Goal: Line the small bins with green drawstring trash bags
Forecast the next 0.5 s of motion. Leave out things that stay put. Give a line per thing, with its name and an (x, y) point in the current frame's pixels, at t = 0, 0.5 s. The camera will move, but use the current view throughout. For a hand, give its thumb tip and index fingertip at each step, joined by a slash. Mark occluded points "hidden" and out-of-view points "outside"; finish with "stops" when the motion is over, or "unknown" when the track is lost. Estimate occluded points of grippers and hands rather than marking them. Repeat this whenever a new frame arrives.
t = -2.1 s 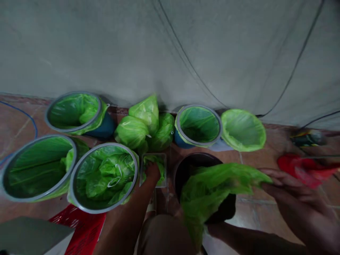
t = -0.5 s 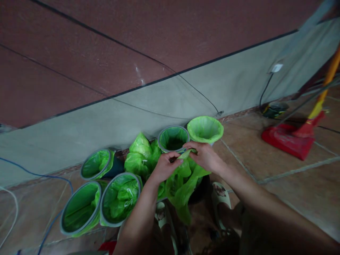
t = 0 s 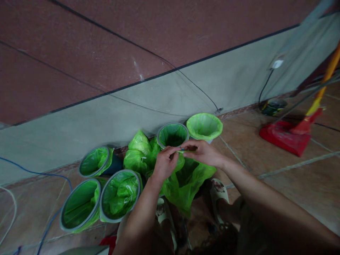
right hand: (183, 155)/(180, 150) (192, 142)/(190, 145)

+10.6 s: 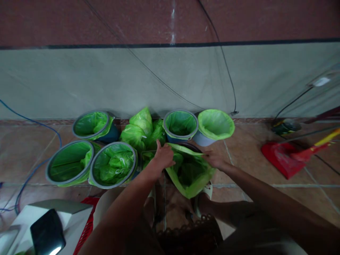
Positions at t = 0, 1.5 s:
right hand: (200, 156)/(200, 160) (192, 147)/(190, 147)

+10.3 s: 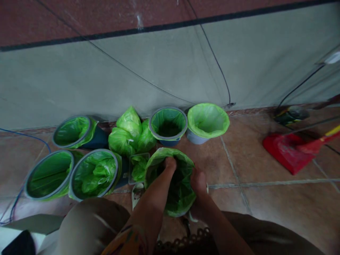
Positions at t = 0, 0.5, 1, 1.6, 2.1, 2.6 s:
green drawstring trash bag: hidden (171, 184) (173, 185) (171, 178) (172, 180) (171, 175)
dark round bin: hidden (171, 186) (173, 187) (171, 180) (172, 182) (171, 177)

